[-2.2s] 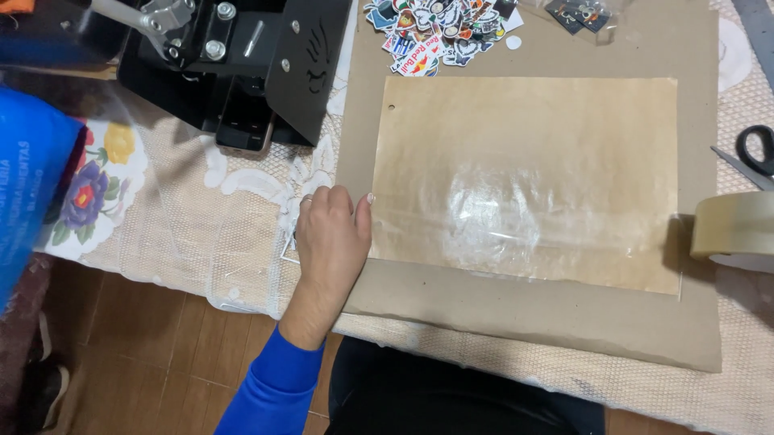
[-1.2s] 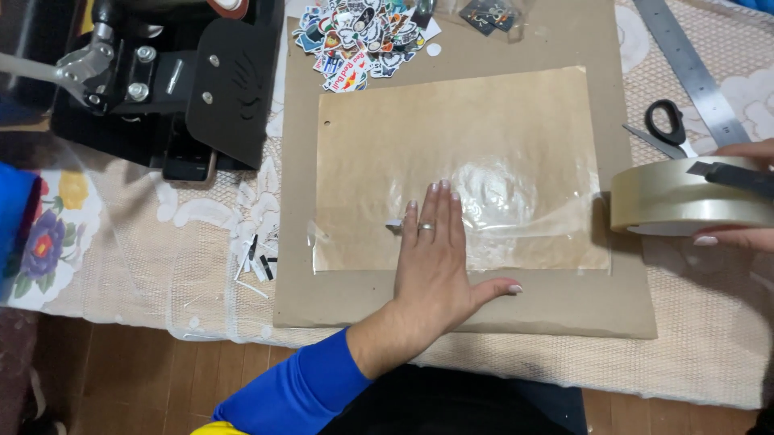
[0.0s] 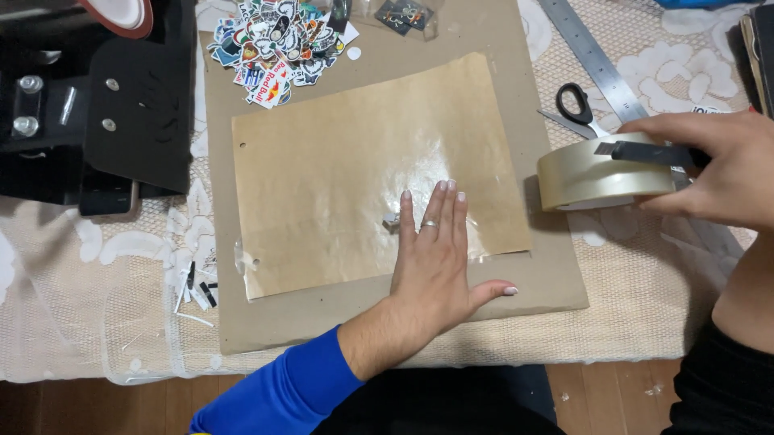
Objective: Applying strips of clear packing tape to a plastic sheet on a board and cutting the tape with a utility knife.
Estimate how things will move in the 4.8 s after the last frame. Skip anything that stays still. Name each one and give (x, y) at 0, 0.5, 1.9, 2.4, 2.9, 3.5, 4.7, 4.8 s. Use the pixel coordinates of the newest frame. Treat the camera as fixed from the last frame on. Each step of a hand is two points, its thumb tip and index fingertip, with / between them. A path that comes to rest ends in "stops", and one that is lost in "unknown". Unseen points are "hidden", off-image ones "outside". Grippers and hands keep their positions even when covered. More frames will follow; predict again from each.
roll of clear packing tape: (605, 173) (630, 174) (600, 170) (600, 170) (600, 170) (600, 170) (457, 167) (411, 176)
black and red utility knife: (657, 153) (688, 147) (573, 265) (376, 213) (131, 262) (729, 266) (545, 150) (480, 161)
small black and white paper scrap: (392, 221) (393, 201) (436, 185) (362, 232) (173, 274) (191, 329) stops
left hand: (517, 289)/(461, 196) (510, 277)/(480, 183) (498, 298)/(508, 203) (420, 374)/(412, 308) (128, 392)/(140, 386) (498, 282)/(502, 221) (241, 202)/(295, 194) (252, 214)/(309, 205)
right hand: (639, 201)/(624, 133) (648, 214)/(641, 109) (571, 288)/(575, 260) (362, 245)/(362, 244) (143, 291)/(137, 281) (682, 251)/(700, 181) (469, 172)/(475, 127) (421, 183)/(420, 142)

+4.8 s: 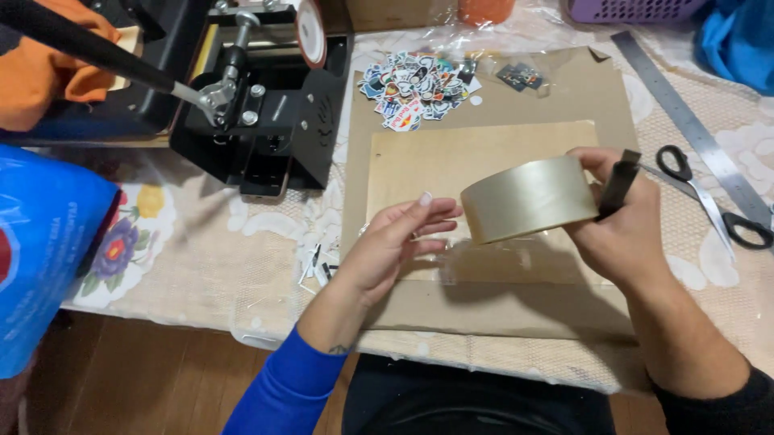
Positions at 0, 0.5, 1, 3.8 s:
roll of clear packing tape: (528, 199) (520, 204) (549, 187) hidden
black and red utility knife: (618, 185) (600, 196) (588, 200) hidden
left hand: (427, 199)/(456, 204) (448, 219)/(456, 217) (423, 195)/(423, 194) (362, 206)/(359, 207)
right hand: (557, 198)/(563, 166) (539, 198)/(546, 166) (599, 194)/(581, 151) unknown

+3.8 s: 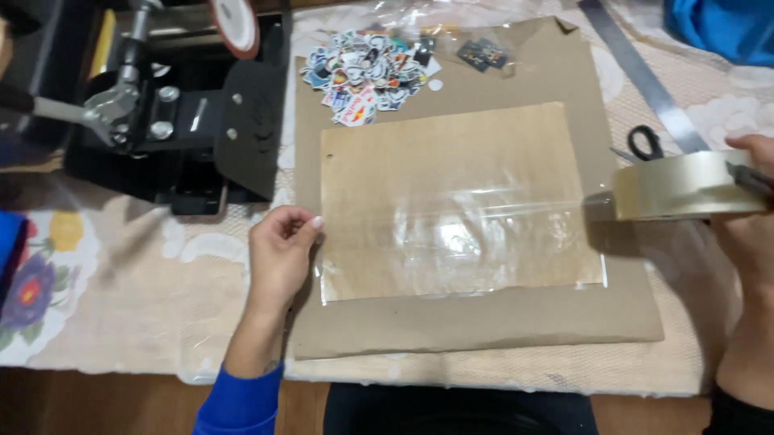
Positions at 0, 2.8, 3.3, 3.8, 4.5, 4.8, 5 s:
black and red utility knife: hidden (643, 175) (641, 173) (639, 171) (629, 167) (634, 168) (681, 163)
left hand: (316, 217)/(312, 219) (319, 221)/(299, 197) (315, 218)/(296, 192) (412, 262)/(353, 202) (588, 262)/(531, 179) (607, 260)/(578, 180) (607, 261)/(576, 185)

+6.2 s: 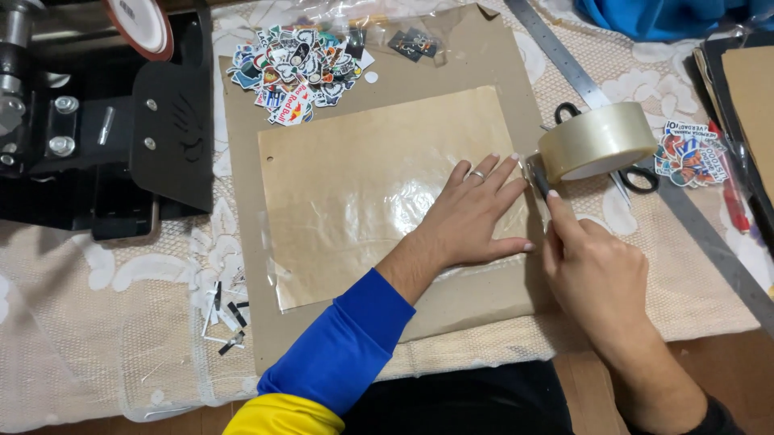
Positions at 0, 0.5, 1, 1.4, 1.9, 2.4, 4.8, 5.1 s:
roll of clear packing tape: (596, 143) (596, 143) (594, 144) (596, 139) (626, 112) (576, 136) (573, 139) (572, 133)
black and red utility knife: (541, 184) (546, 208) (655, 116) (649, 106) (715, 71) (650, 104) (585, 120) (584, 127)
left hand: (533, 245)/(525, 180) (532, 246)/(526, 179) (531, 246)/(524, 182) (529, 246)/(523, 182) (533, 170)/(526, 157) (510, 142)/(508, 139) (252, 198)/(253, 195) (253, 197)/(255, 194)
right hand: (554, 228)/(552, 194) (558, 248)/(554, 220) (620, 178)/(624, 92) (627, 161)/(620, 100) (652, 136)/(666, 80) (602, 158)/(611, 103) (576, 135)/(518, 169) (601, 119)/(591, 92)

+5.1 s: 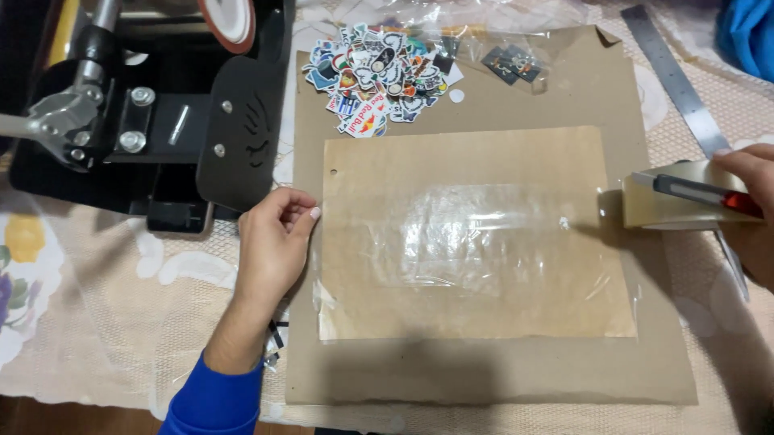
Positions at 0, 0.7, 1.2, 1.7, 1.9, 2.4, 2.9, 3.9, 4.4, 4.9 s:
roll of clear packing tape: (683, 197) (664, 187) (654, 187) (644, 186) (635, 187) (627, 188) (634, 188) (645, 187) (655, 186) (686, 188)
black and red utility knife: (701, 193) (660, 178) (634, 179) (613, 178) (605, 175) (601, 169) (611, 168) (631, 162) (647, 161) (705, 160)
left hand: (313, 211)/(315, 209) (317, 211)/(319, 209) (319, 210)/(320, 209) (318, 209)/(320, 209) (314, 210)/(317, 207) (309, 210)/(289, 161) (415, 242)/(399, 189) (458, 236)/(374, 177) (650, 270)/(601, 183) (647, 275)/(601, 186)
right hand: (725, 187)/(721, 156) (707, 162)/(701, 144) (694, 152)/(682, 151) (690, 149)/(679, 165) (676, 154)/(672, 171) (672, 161)/(671, 171) (696, 167)/(686, 173) (710, 168)/(701, 168) (704, 201)/(698, 141) outside/(753, 162)

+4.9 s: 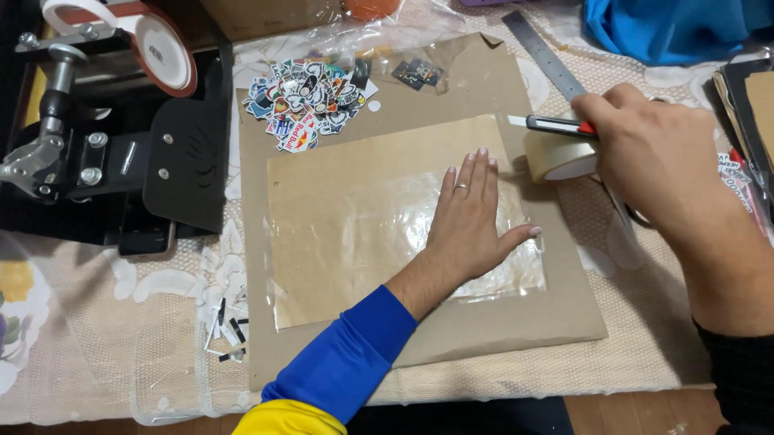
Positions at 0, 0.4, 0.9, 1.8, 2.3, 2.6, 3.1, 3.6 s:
roll of clear packing tape: (562, 152) (583, 147) (578, 145) (578, 145) (579, 143) (643, 107) (578, 152) (553, 157)
black and red utility knife: (559, 126) (618, 124) (533, 197) (643, 180) (625, 102) (739, 65) (667, 102) (625, 119)
left hand: (538, 229)/(492, 161) (537, 235)/(510, 171) (524, 250)/(511, 184) (524, 243)/(510, 172) (534, 242)/(518, 170) (522, 201)/(509, 148) (496, 158)/(508, 148) (482, 156)/(481, 153)
right hand: (610, 131)/(592, 121) (595, 174)/(638, 92) (547, 241)/(545, 203) (664, 227)/(668, 171) (603, 164)/(613, 100) (664, 139)/(690, 70) (611, 181)/(621, 110) (585, 179)/(590, 121)

